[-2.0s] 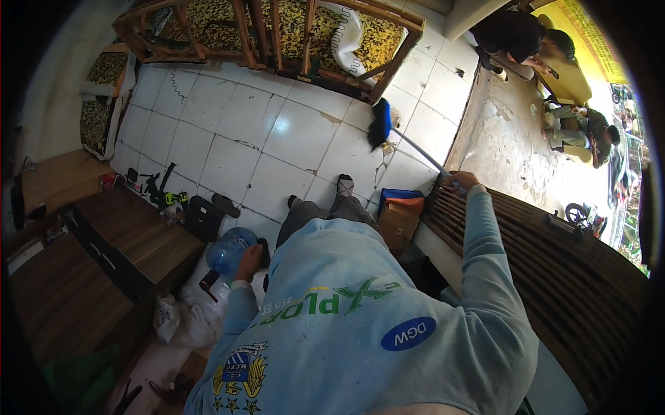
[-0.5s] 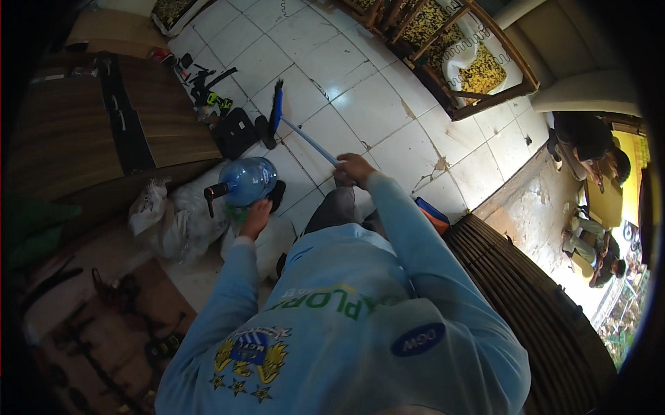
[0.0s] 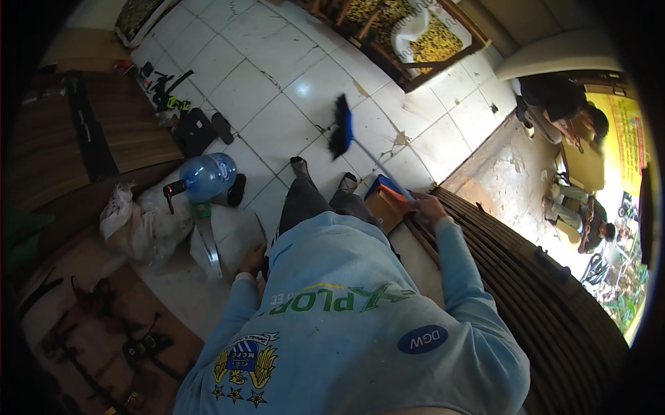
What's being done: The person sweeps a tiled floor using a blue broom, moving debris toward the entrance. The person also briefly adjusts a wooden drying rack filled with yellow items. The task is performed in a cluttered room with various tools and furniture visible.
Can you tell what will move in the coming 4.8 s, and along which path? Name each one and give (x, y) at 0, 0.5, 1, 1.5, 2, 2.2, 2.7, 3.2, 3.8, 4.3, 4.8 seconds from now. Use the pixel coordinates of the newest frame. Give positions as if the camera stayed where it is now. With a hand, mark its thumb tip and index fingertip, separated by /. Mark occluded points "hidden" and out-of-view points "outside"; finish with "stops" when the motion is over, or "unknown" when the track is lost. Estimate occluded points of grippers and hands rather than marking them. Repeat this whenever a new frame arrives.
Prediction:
blue broom: (366, 153) (475, 186) (387, 169) (359, 177) (390, 173) (406, 168) (353, 192) (341, 190) (313, 171) (334, 196) (440, 180)
left hand: (264, 244)/(263, 243) (240, 196)/(237, 195) (272, 219)/(267, 216) (262, 210)/(258, 210) (260, 199)/(257, 198) (243, 200)/(241, 199) (225, 219)/(226, 218) (227, 215)/(228, 213) (235, 216)/(236, 215) (285, 261)/(283, 261) (266, 220)/(265, 218)
right hand: (412, 203)/(409, 194) (471, 213)/(470, 213) (447, 244)/(442, 234) (394, 229)/(391, 220) (412, 225)/(411, 219) (423, 226)/(423, 221) (390, 235)/(391, 230) (368, 242)/(368, 236) (380, 242)/(381, 230) (383, 222)/(379, 216) (457, 229)/(461, 222)

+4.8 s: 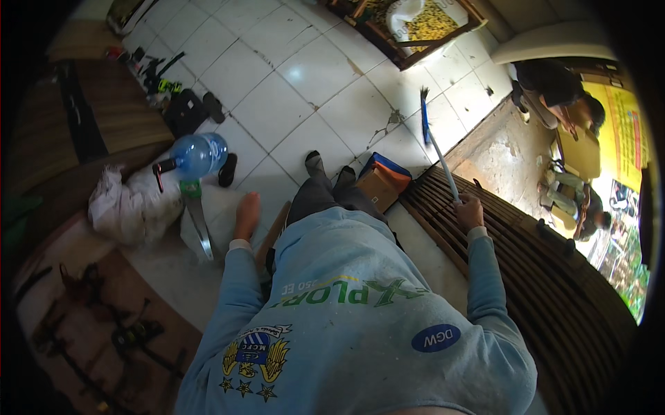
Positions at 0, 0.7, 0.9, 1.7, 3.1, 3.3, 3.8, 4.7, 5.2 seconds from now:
blue broom: (436, 148) (358, 159) (357, 157) (405, 135) (328, 110) (373, 92) (443, 111) (485, 102) (489, 109)
left hand: (257, 197)/(256, 195) (232, 180)/(233, 181) (241, 183)/(241, 186) (248, 162)/(247, 163) (246, 187)/(246, 189) (255, 174)/(252, 176) (295, 122)/(288, 126) (348, 26)/(339, 29) (351, 29)/(339, 31)
right hand: (457, 198)/(459, 191) (395, 207)/(395, 202) (387, 211)/(387, 207) (408, 203)/(414, 198) (376, 158)/(374, 152) (397, 131)/(395, 128) (466, 164)/(464, 161) (491, 163)/(489, 163) (492, 148)/(490, 148)

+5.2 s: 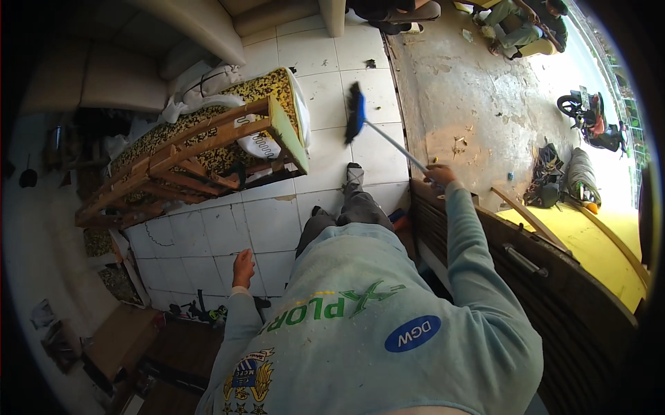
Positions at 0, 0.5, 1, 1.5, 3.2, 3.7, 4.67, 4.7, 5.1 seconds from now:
blue broom: (384, 136) (380, 101) (361, 69) (406, 77) (406, 158) (389, 195) (365, 214) (364, 213) (377, 198)
left hand: (250, 251)/(248, 251) (279, 213)/(275, 215) (250, 236)/(246, 235) (264, 214)/(260, 216) (227, 196)/(226, 197) (239, 194)/(237, 195) (242, 191)/(241, 191) (244, 191)/(243, 192) (253, 181)/(252, 180)
right hand: (423, 170)/(423, 166) (430, 149)/(428, 145) (387, 92)/(386, 95) (435, 118)/(430, 118) (423, 209)/(427, 204) (399, 282)/(400, 275) (376, 244)/(374, 246) (374, 243)/(372, 244) (388, 235)/(383, 235)

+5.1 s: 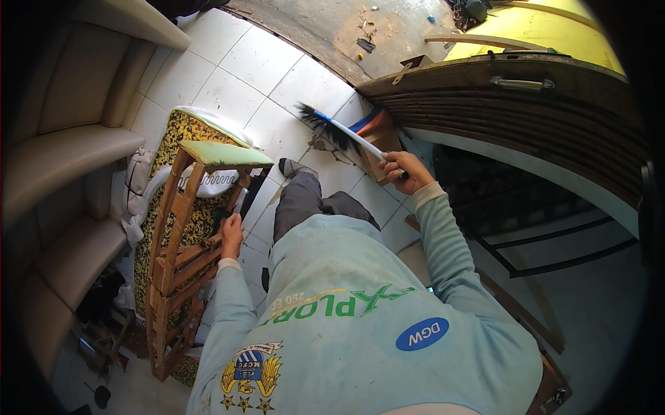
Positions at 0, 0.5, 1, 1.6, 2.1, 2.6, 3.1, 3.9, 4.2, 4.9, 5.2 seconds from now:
blue broom: (348, 133) (348, 78) (323, 151) (356, 71) (352, 64) (300, 57) (305, 89) (355, 80) (358, 73) (361, 73) (364, 70)
left hand: (238, 214)/(238, 214) (234, 215)/(234, 214) (240, 214)/(240, 212) (259, 243)/(261, 244) (242, 230)/(240, 229) (375, 224)/(375, 227) (321, 264)/(321, 260) (311, 262)/(312, 259) (316, 257)/(318, 254) (333, 251)/(335, 249) (325, 246)/(327, 244)
right hand: (386, 155)/(382, 158) (387, 157)/(382, 142) (384, 181)/(378, 168) (406, 119)/(406, 105) (360, 89)/(350, 86) (287, 50)/(285, 58) (319, 123)/(317, 122) (429, 61)/(422, 54) (432, 44)/(425, 38) (437, 44)/(435, 39) (436, 45)/(435, 42)

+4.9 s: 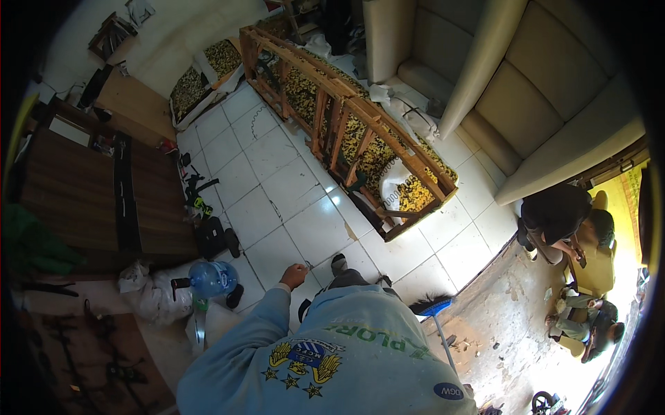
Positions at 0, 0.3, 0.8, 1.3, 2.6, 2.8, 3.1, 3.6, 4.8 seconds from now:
blue broom: (441, 332) (441, 335) (439, 331) (460, 301) (438, 276) (421, 273) stops
left hand: (309, 268)/(306, 270) (320, 264)/(317, 265) (314, 265)/(311, 266) (318, 258)/(314, 258) (363, 163)/(363, 168) (369, 126)/(370, 137) (376, 124)/(376, 137) (379, 127)/(376, 136) (368, 127)/(369, 134)
right hand: (461, 388)/(464, 388) (459, 389)/(460, 389) (446, 368)/(454, 372) (445, 362)/(448, 365) (422, 317)/(425, 319) (412, 298)/(418, 300) (420, 302)/(428, 305) (414, 274)/(422, 274) (399, 286)/(407, 290)

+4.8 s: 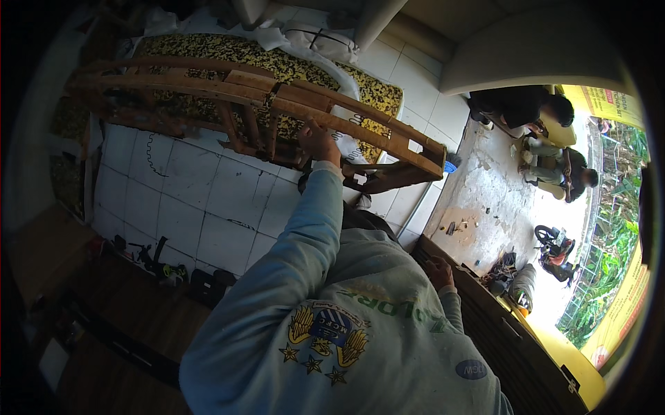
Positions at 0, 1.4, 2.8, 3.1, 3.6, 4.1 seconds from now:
long wooden rack frame: (255, 104) (250, 104) (206, 97) (202, 92) (201, 104) (194, 93)
left hand: (312, 117)/(313, 121) (283, 183)/(279, 183) (187, 72)/(199, 76) (190, 71)/(202, 87) (186, 84)/(193, 86) (186, 86)/(182, 98)
right hand: (428, 263)/(433, 257) (432, 245)/(434, 239) (341, 252)/(347, 250) (361, 218)/(369, 213) (355, 201)/(358, 197) (337, 213)/(333, 212)

